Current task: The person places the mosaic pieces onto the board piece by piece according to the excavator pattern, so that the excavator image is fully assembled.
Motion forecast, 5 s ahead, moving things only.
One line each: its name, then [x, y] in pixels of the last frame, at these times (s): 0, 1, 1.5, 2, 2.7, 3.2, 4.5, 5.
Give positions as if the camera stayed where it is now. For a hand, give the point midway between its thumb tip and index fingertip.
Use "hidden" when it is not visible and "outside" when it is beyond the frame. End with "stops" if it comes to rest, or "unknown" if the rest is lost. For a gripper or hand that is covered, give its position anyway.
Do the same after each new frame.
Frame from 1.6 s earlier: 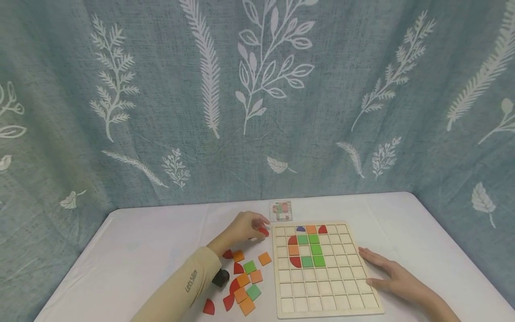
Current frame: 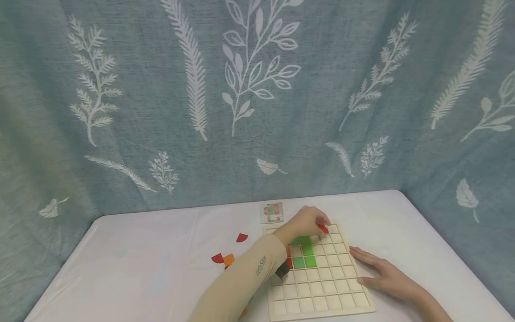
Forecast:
left hand: [314, 227] [314, 226] [314, 227] [314, 219] [265, 204] [229, 237] [225, 253] [226, 246]

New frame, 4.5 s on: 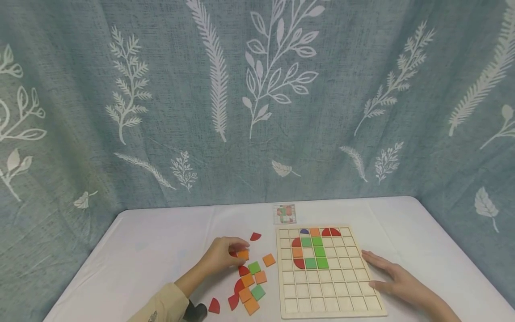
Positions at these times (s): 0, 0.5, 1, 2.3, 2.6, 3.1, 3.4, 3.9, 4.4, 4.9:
orange square tile: [243, 255] [246, 247] [265, 243] [326, 239] stops
left hand: [239, 250] [240, 244] [259, 240] [319, 236] [320, 238] [321, 238] [322, 239] [296, 242] [244, 247] [241, 274]

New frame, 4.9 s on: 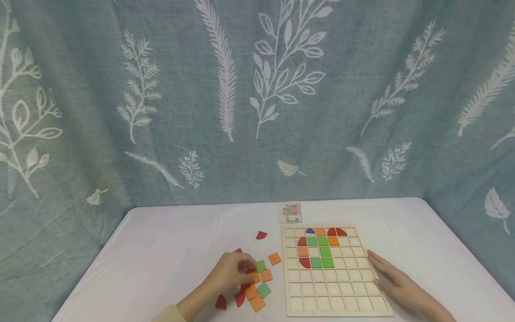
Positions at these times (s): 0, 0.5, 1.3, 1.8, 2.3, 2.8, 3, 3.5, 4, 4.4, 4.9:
orange square tile: [255, 277] [254, 277] [255, 279] [256, 261] [288, 251] [317, 236] [322, 234] [339, 233] [345, 238] stops
left hand: [248, 271] [249, 273] [252, 273] [252, 257] [283, 245] [309, 234] [315, 232] [331, 230] [336, 236] stops

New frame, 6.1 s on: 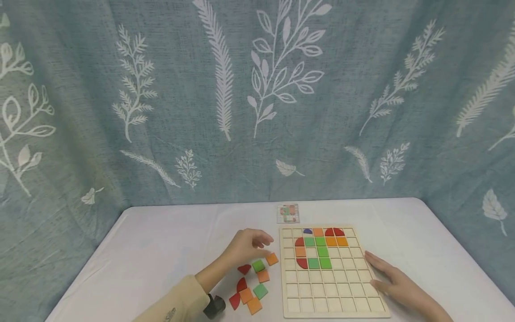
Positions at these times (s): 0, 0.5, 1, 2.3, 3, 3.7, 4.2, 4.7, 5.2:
orange square tile: [272, 259] [272, 259] [272, 259] [293, 247] [329, 246] [335, 252] stops
left hand: [261, 246] [262, 254] [266, 254] [286, 243] [320, 244] [325, 251] [326, 248] [328, 239] [314, 242]

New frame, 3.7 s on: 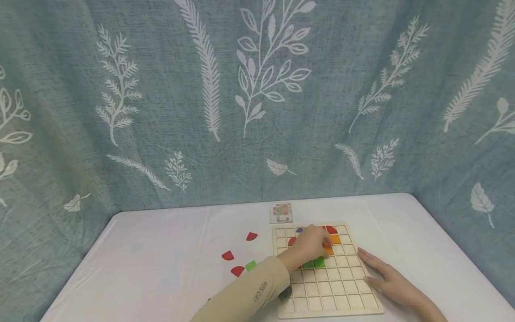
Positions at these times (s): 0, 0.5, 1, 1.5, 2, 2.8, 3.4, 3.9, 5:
salmon-orange square tile: [256, 278] [256, 278] [256, 278] [256, 278] [256, 278] [256, 278] [256, 276] [258, 269] [294, 253]
left hand: [318, 250] [318, 247] [321, 238] [306, 241] [271, 251] [250, 272] [250, 273] [253, 265] [288, 249]

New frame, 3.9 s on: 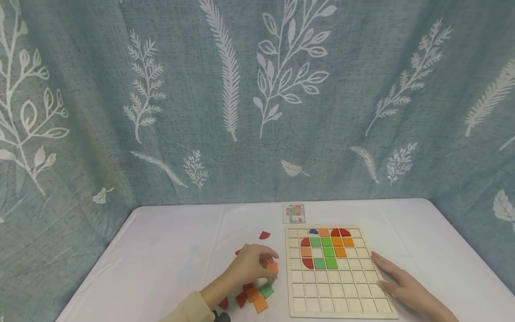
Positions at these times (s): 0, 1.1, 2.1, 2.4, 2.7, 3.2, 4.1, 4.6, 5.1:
salmon-orange square tile: [272, 267] [307, 253] [353, 250] [354, 252] [355, 253] [355, 255] [351, 252] stops
left hand: [267, 263] [301, 249] [343, 246] [343, 248] [343, 251] [342, 250] [293, 235] [244, 239] [234, 250]

